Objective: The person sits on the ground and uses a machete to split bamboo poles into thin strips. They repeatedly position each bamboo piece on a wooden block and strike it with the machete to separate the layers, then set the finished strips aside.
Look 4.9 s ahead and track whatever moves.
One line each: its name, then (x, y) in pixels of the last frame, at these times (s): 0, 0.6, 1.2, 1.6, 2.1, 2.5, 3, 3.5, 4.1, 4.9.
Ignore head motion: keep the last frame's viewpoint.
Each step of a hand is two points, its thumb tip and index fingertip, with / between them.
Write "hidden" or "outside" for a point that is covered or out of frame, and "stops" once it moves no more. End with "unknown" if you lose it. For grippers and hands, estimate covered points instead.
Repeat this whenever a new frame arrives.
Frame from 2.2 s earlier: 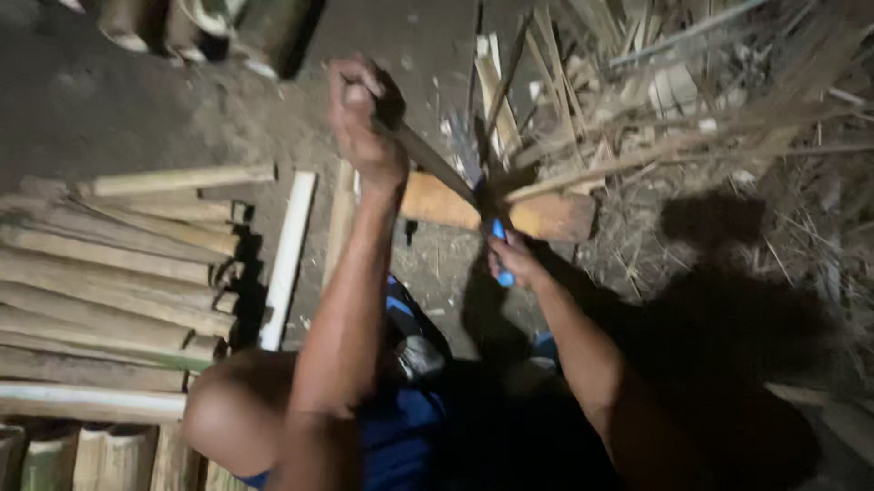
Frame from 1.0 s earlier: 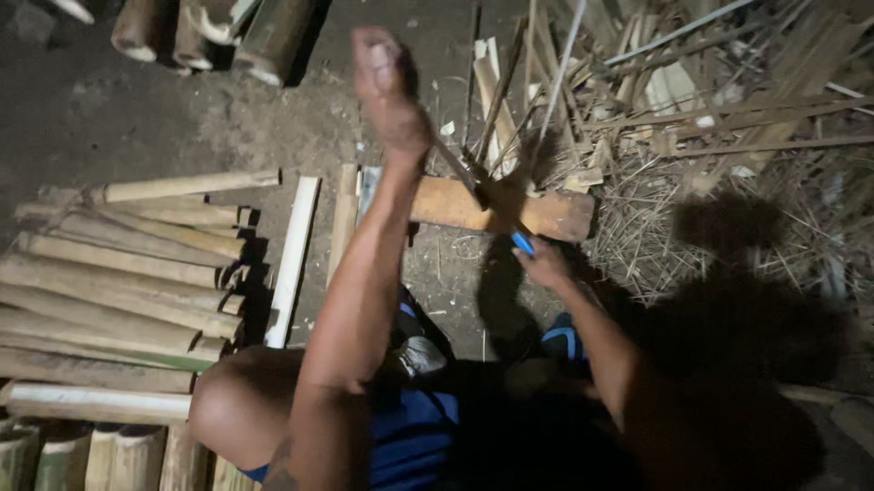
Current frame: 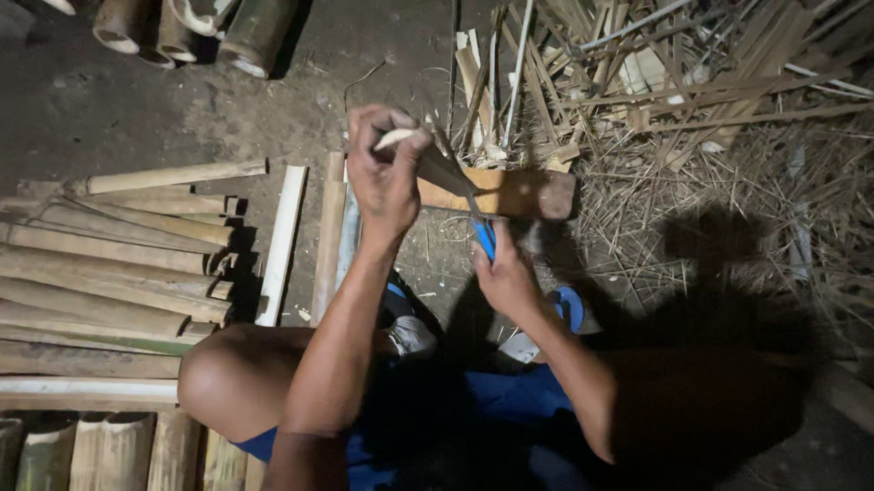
blue-handled machete: (460, 177) (456, 190) (446, 160) (469, 196) (456, 178) (479, 201) (484, 212) (451, 184) (484, 201) (448, 178)
tan split bamboo slat: (432, 164) (411, 158) (436, 151) (426, 146) (425, 153) (467, 284) (413, 122) (391, 173) (395, 164) (396, 142)
left hand: (420, 135)/(405, 129) (373, 116)/(365, 109) (417, 117)/(400, 117) (400, 110)/(382, 110) (414, 137)/(400, 130) (455, 202)/(476, 210) (434, 131)/(438, 109) (326, 133)/(346, 131) (331, 121)/(352, 120) (381, 96)/(332, 86)
right hand: (489, 256)/(501, 227) (468, 249)/(482, 230) (465, 234)/(478, 217) (476, 246)/(485, 233) (476, 255)/(492, 236) (485, 253)/(493, 243) (490, 260)/(499, 253) (458, 251)/(469, 239) (489, 252)/(495, 233) (468, 242)/(480, 224)

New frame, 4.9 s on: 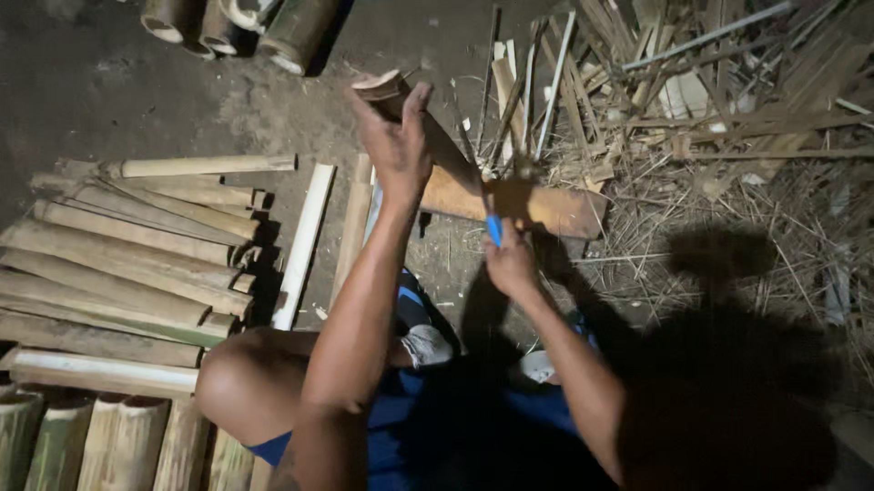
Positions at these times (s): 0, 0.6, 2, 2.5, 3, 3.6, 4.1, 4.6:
blue-handled machete: (477, 173) (508, 205) (303, 258) (320, 232) (392, 148) (592, 131) (600, 139) (630, 165)
tan split bamboo slat: (433, 139) (406, 129) (155, 212) stops
split bamboo slat with white inner face: (303, 245) (303, 245) (303, 245) (320, 236) (280, 109) (543, 150) (566, 198) (593, 201)
left hand: (421, 88)/(371, 73) (420, 126)/(391, 115) (287, 266)/(275, 262) (324, 275)/(312, 270) (337, 190)/(318, 180) (547, 176)/(532, 99) (564, 224)/(564, 153) (580, 226)/(574, 152)
right hand: (491, 242)/(504, 224) (511, 255)/(524, 233) (354, 292)/(356, 277) (367, 278)/(373, 263) (421, 235)/(420, 226) (585, 267)/(601, 221) (593, 271)/(599, 231) (615, 274)/(636, 234)

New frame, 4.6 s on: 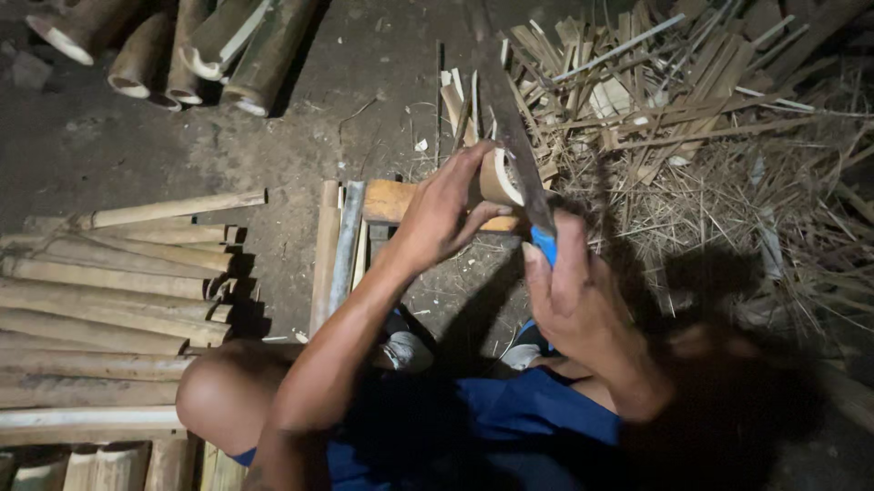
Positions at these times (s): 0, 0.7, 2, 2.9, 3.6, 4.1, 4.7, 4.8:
blue-handled machete: (513, 143) (499, 122) (492, 219) (476, 170) (464, 161) (456, 201) (469, 219) (479, 224)
split bamboo slat with white inner face: (497, 180) (502, 173) (497, 182) (430, 98) (399, 122) (408, 126) (413, 137) (413, 131)
left hand: (500, 210)/(482, 147) (508, 201)/(492, 139) (434, 124)/(430, 123) (433, 62)/(415, 37) (363, 87)/(375, 90) (374, 96)/(389, 98) (383, 104)/(394, 100) (403, 101)/(391, 93)
right hand: (521, 236)/(532, 200) (531, 232)/(546, 203) (492, 226)/(495, 208) (474, 210)/(483, 191) (479, 209)/(484, 196) (478, 236)/(483, 220) (487, 266)/(493, 257) (498, 270)/(507, 259)

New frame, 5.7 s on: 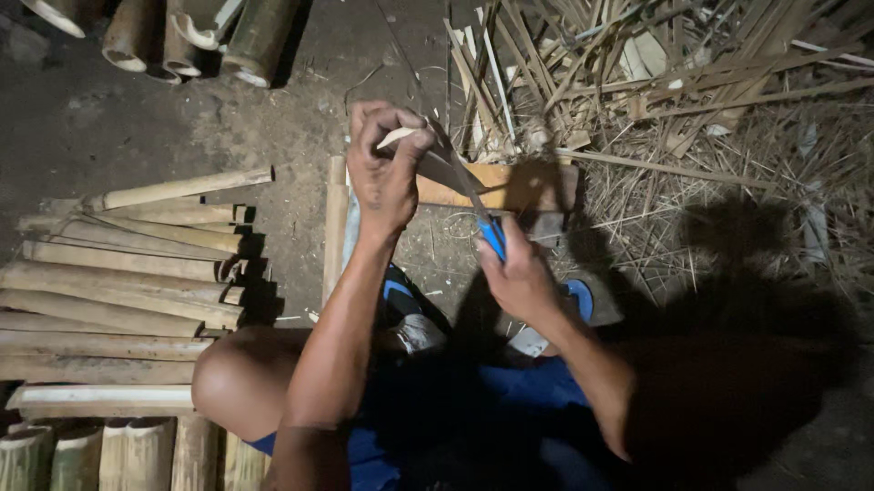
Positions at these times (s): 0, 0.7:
blue-handled machete: (455, 166) (470, 200)
split bamboo slat with white inner face: (430, 164) (412, 155)
left hand: (421, 131)/(412, 125) (373, 115)/(369, 108)
right hand: (487, 244)/(498, 229) (471, 240)/(481, 232)

